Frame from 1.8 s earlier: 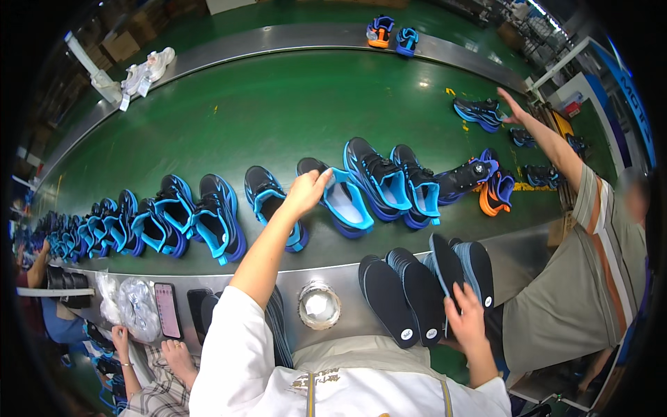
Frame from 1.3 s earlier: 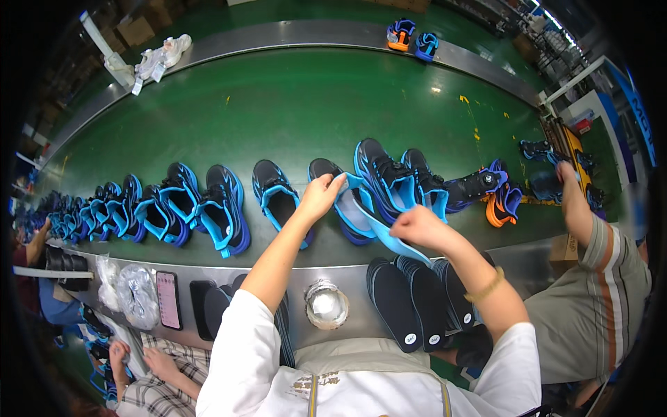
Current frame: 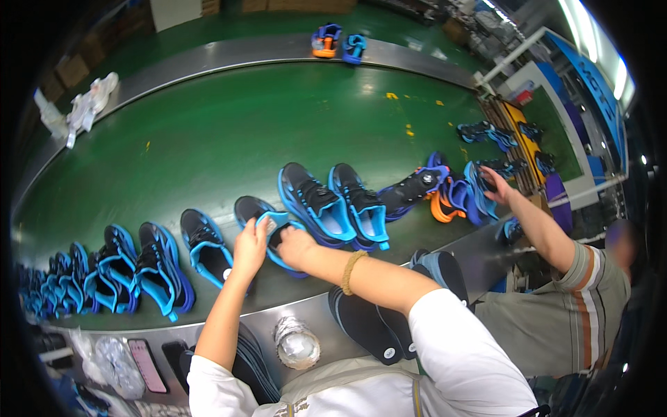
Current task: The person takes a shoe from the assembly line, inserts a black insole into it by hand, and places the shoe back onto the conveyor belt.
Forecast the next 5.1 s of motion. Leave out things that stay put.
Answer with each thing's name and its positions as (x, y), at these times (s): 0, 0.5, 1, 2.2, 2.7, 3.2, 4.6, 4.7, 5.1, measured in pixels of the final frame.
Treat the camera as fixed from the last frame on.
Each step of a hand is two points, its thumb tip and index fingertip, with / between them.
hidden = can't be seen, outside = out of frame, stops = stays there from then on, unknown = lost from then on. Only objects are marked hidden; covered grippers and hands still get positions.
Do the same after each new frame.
black and blue sneaker: (269, 235) (290, 237) (284, 240) (277, 237) (270, 250) stops
black and blue sneaker: (313, 203) (313, 203) (313, 203) (313, 203) (313, 203) (312, 206) (315, 230) stops
black insole with blue underside: (279, 238) (291, 239) (290, 250) (291, 246) (280, 254) stops
black insole with blue underside: hidden hidden hidden hidden hidden (391, 313) (332, 232) stops
left hand: (266, 219)/(262, 225) (266, 213)/(257, 215) (275, 239)/(272, 230) (269, 239)/(267, 234) (247, 246)/(250, 254) (334, 213)/(315, 190) (323, 209)/(316, 230) stops
right hand: (283, 252)/(287, 249) (305, 254)/(303, 251) (324, 280)/(319, 269) (303, 294)/(299, 265) (337, 297)/(330, 281) (403, 344)/(415, 329) (337, 252)/(336, 249) (333, 247)/(332, 244) (335, 248)/(333, 243)

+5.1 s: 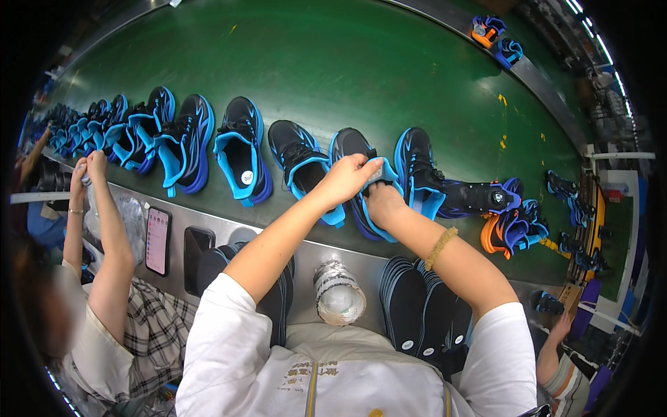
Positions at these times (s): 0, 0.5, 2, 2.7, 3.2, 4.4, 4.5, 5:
black and blue sneaker: (420, 175) (420, 175) (416, 185) (412, 190) (411, 188) (407, 193) (406, 190) (408, 198)
black insole with blue underside: hidden hidden (495, 273) (422, 203) (418, 199) (416, 206) (418, 207) (425, 221)
left hand: (381, 162)/(365, 175) (372, 182)/(373, 167) (429, 189)/(432, 167) (434, 176)/(413, 175) (437, 178)/(419, 181) (420, 178)/(423, 163) (420, 183)/(427, 170) (412, 220)/(414, 215)
right hand: (370, 207)/(371, 201) (366, 233)/(377, 217) (499, 288)/(495, 286) (426, 220)/(431, 212) (415, 209)/(415, 207) (420, 237)/(431, 241) (413, 238)/(425, 239) (428, 270)/(429, 259)

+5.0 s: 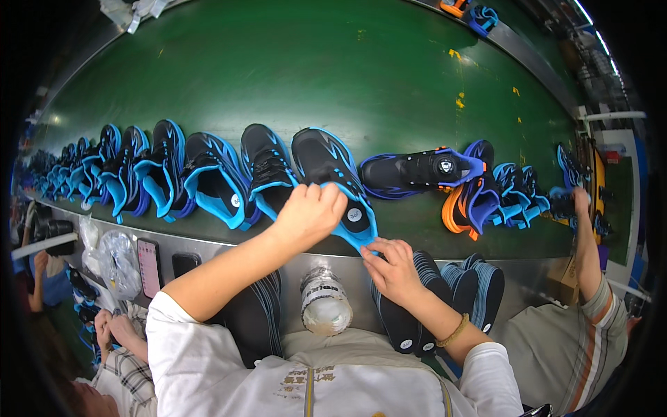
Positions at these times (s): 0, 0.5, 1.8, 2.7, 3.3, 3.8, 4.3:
black, purple and orange sneaker: (419, 172) (419, 172) (432, 169) (422, 187) stops
black and blue sneaker: (509, 195) (509, 195) (509, 195) (510, 200) (485, 189) stops
left hand: (332, 210)/(332, 204) (320, 151)/(315, 167) (465, 147)/(440, 165) (372, 316)/(374, 302) (479, 376)/(489, 375) outside (521, 403)/(523, 404)
right hand: (369, 265)/(365, 252) (481, 196)/(484, 171) (429, 223)/(445, 209) (512, 213)/(513, 204) (387, 383)/(387, 381) (389, 400)/(385, 398) outside

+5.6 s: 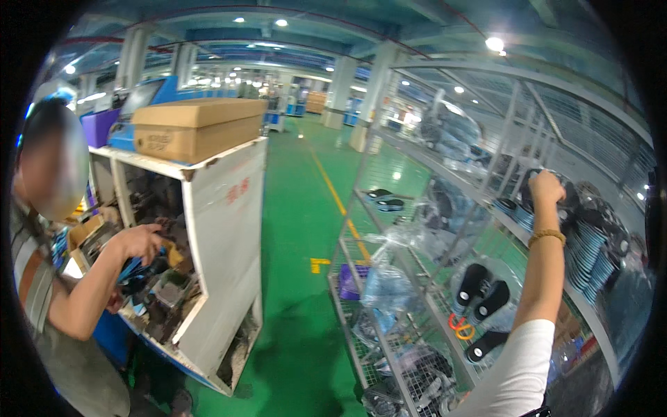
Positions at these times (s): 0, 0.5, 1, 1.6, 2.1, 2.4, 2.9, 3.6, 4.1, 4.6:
black insole with blue underside: (535, 183) outside outside hidden hidden hidden hidden outside outside (502, 196)
left hand: (132, 274)/(132, 270) outside unknown
right hand: (534, 177)/(540, 178) outside outside unknown

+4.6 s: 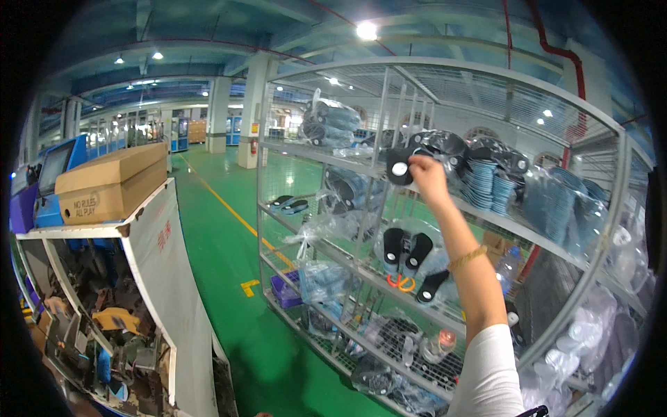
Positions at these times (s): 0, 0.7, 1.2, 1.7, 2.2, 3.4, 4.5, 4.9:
black insole with blue underside: hidden (436, 165) (416, 131) (259, 256) outside hidden hidden hidden
left hand: (277, 402)/(273, 400) (288, 364)/(285, 366) (283, 367)/(282, 370) outside unknown
right hand: (413, 168)/(409, 161) (430, 167)/(441, 165) (435, 154)/(439, 140) (261, 305)/(264, 287) outside unknown

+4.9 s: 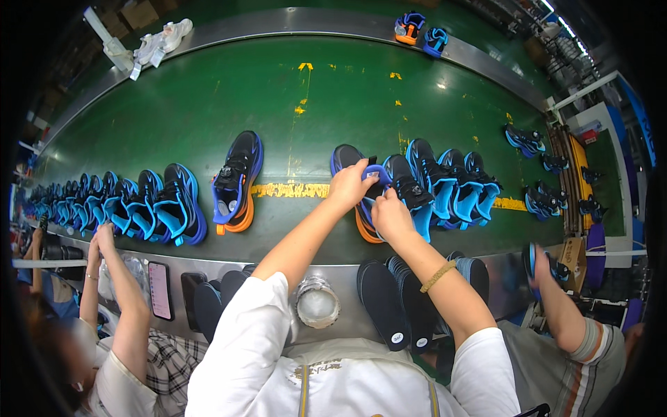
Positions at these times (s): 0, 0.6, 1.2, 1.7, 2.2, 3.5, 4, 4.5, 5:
black, purple and orange sneaker: (361, 194) (357, 197) (358, 199) (359, 197) (360, 203) (304, 180) stops
black and blue sneaker: (409, 195) (409, 195) (409, 195) (409, 195) (409, 195) (378, 194) stops
black insole with blue underside: (375, 194) (370, 205) (365, 207) (371, 213) (373, 226) (311, 189) stops
left hand: (374, 175)/(362, 162) (363, 173)/(355, 181) (362, 175)/(352, 182) (367, 184)/(357, 170) (369, 209)/(360, 191) (376, 168)/(366, 177) (383, 170)/(373, 175) (383, 171)/(371, 182) (380, 169)/(371, 162)
right hand: (370, 209)/(377, 207) (368, 214)/(370, 211) (369, 220)/(372, 218) (373, 242)/(380, 239) (390, 266)/(392, 254) (399, 215)/(399, 213) (398, 221)/(402, 216) (388, 213)/(388, 213) (389, 214)/(387, 211)

